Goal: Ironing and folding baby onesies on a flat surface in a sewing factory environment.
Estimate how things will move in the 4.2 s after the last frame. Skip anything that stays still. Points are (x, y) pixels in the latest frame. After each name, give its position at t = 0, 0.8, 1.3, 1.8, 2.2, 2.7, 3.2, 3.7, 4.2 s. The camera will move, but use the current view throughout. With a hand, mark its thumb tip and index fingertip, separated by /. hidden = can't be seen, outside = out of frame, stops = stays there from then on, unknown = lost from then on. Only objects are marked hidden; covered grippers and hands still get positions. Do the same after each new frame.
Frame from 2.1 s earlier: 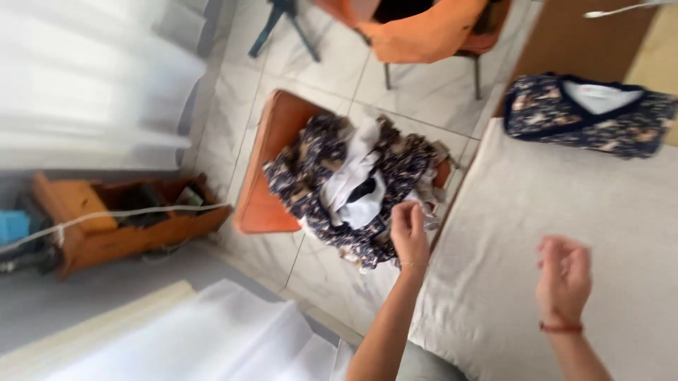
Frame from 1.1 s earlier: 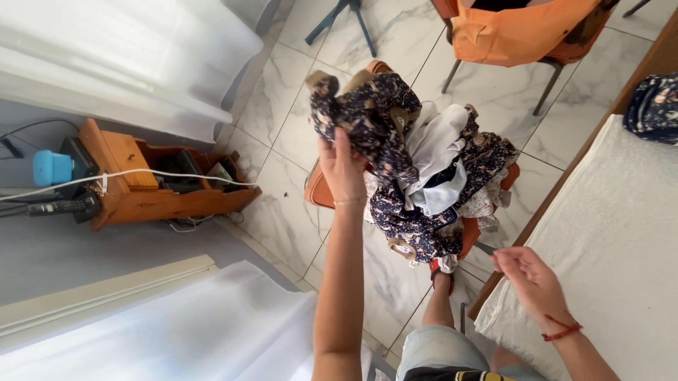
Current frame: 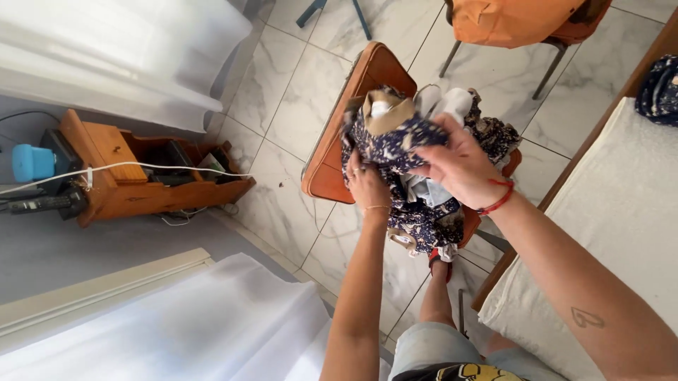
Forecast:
navy animal-print onesie with tan collar: (390, 140) outside outside outside outside outside outside (669, 328) (644, 316)
left hand: (376, 174)/(374, 165) (643, 342)/(629, 290) outside outside (640, 325)/(602, 299) (615, 361)/(586, 349) (582, 350)/(562, 350) (559, 357)/(542, 353) (532, 359)/(524, 364)
right hand: (420, 149)/(423, 136) outside unknown

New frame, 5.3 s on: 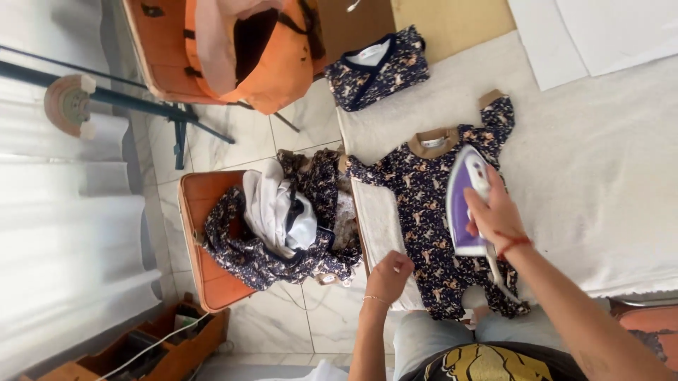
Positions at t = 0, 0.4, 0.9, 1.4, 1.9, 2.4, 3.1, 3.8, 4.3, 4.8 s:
navy animal-print onesie with tan collar: (436, 212) (457, 213) (471, 223) (489, 243) (508, 224) (516, 135) (469, 215) (466, 208) stops
purple and white iron: (470, 201) (545, 244) (657, 167) (653, 206) stops
left hand: (411, 263)/(407, 261) (408, 201)/(393, 195) (418, 187)/(410, 194) (466, 226)/(469, 234) (467, 280)/(459, 264) (360, 238)/(360, 238) (372, 287)/(369, 288) (485, 254)/(460, 236) (484, 247)/(471, 249) (480, 247)/(469, 245)
right hand: (466, 192)/(482, 168) (534, 233)/(540, 199) (660, 207)/(664, 199) (624, 285)/(624, 248) (543, 180)/(550, 176) (659, 187)/(640, 198) (569, 237)/(577, 224) (531, 248)/(497, 239) (537, 247)/(488, 241) (531, 243)/(495, 234)

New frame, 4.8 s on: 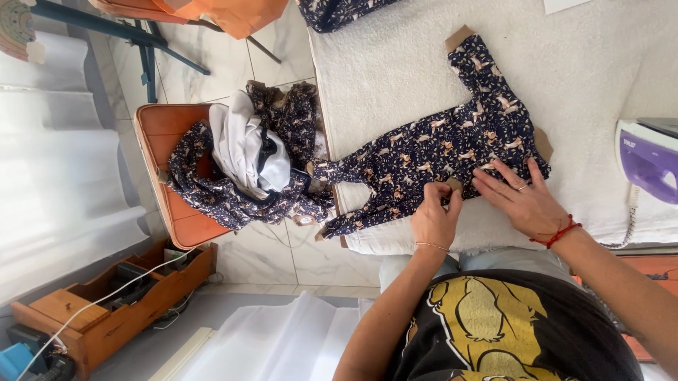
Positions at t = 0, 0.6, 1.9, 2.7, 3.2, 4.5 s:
navy animal-print onesie with tan collar: (445, 153) (444, 155) (442, 157) (430, 164) (452, 162) (410, 173)
left hand: (457, 194)/(446, 192) (451, 192)/(439, 192) (318, 170)/(315, 174) (316, 194)/(327, 180) (435, 151)/(434, 151) (344, 211)/(336, 222)
right hand: (511, 192)/(475, 181) (550, 177)/(518, 176) (526, 69)/(534, 52) (536, 150)/(517, 152) (485, 130)/(486, 126) (327, 190)/(312, 184)

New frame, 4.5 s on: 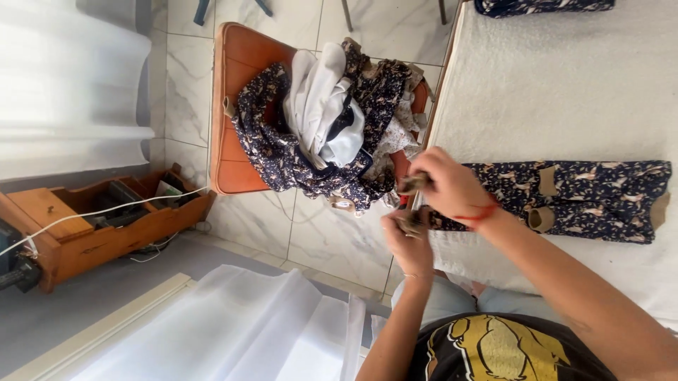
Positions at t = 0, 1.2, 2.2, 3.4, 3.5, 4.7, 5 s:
navy animal-print onesie with tan collar: (540, 199) (571, 193) (596, 199) (589, 195) (581, 192) (567, 184) (564, 186)
left hand: (427, 212)/(413, 219) (391, 177)/(392, 177) (477, 190)/(462, 183) (611, 219)/(618, 175) (603, 219)/(613, 176) (556, 204)/(538, 201) (547, 193)/(536, 197)
right hand: (427, 184)/(417, 173) (596, 184)/(609, 158) (518, 207)/(521, 186) (664, 197)/(677, 187) (632, 198)/(654, 171) (640, 200)/(646, 200) (618, 186)/(631, 194)

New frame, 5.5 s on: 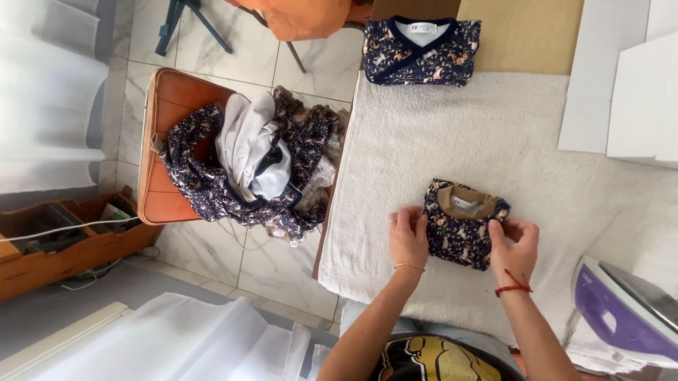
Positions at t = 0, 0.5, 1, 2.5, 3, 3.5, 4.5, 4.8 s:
navy animal-print onesie with tan collar: (463, 225) (523, 142) (531, 63) (513, 88) stops
navy animal-print onesie with tan collar and ankle cuffs: (191, 161) (191, 161) (191, 161) (253, 243) (447, 235) (427, 283) (443, 234) (433, 234)
left hand: (425, 214)/(418, 211) (489, 131)/(473, 126) (389, 209)/(392, 201) (212, 269)/(203, 233) (311, 233)/(303, 212) (338, 245)/(342, 228) (350, 263)/(334, 249) (327, 258)/(332, 237)
right hand: (490, 218)/(507, 222) (550, 136)/(562, 139) (492, 109)/(513, 73) (275, 232)/(263, 213) unknown

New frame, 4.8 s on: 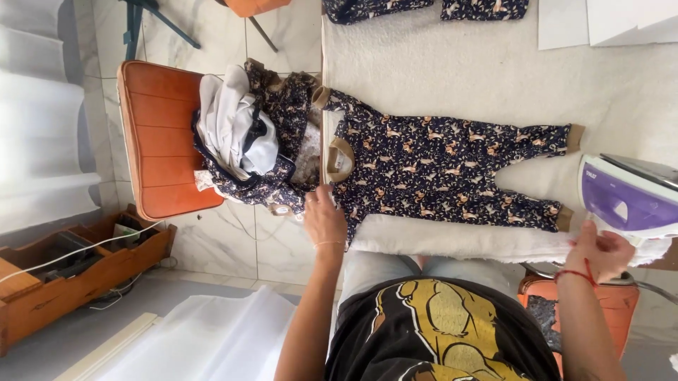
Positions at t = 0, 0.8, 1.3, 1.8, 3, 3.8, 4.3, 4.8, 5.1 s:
navy animal-print onesie with tan collar and ankle cuffs: (429, 169) (433, 171) (420, 154) (430, 166) stops
purple and white iron: (629, 196) (496, 215) (444, 221) (416, 162) (378, 186) (384, 147) (417, 167) (423, 214) (477, 226)
left hand: (327, 212)/(328, 191) (425, 126)/(425, 117) (513, 143)/(508, 130) (401, 77)/(414, 74) (325, 211)/(324, 219) (327, 210)/(326, 219) (333, 213)/(330, 219) (333, 193)/(330, 196) (493, 170)/(488, 177)
right hand: (592, 220)/(604, 235) (497, 234)/(511, 223) (447, 221)/(443, 218) (414, 173)/(412, 182) (386, 211)/(403, 204) (385, 153)/(399, 155) (429, 167)/(417, 190) (431, 220)/(417, 219) (479, 237)/(465, 229)

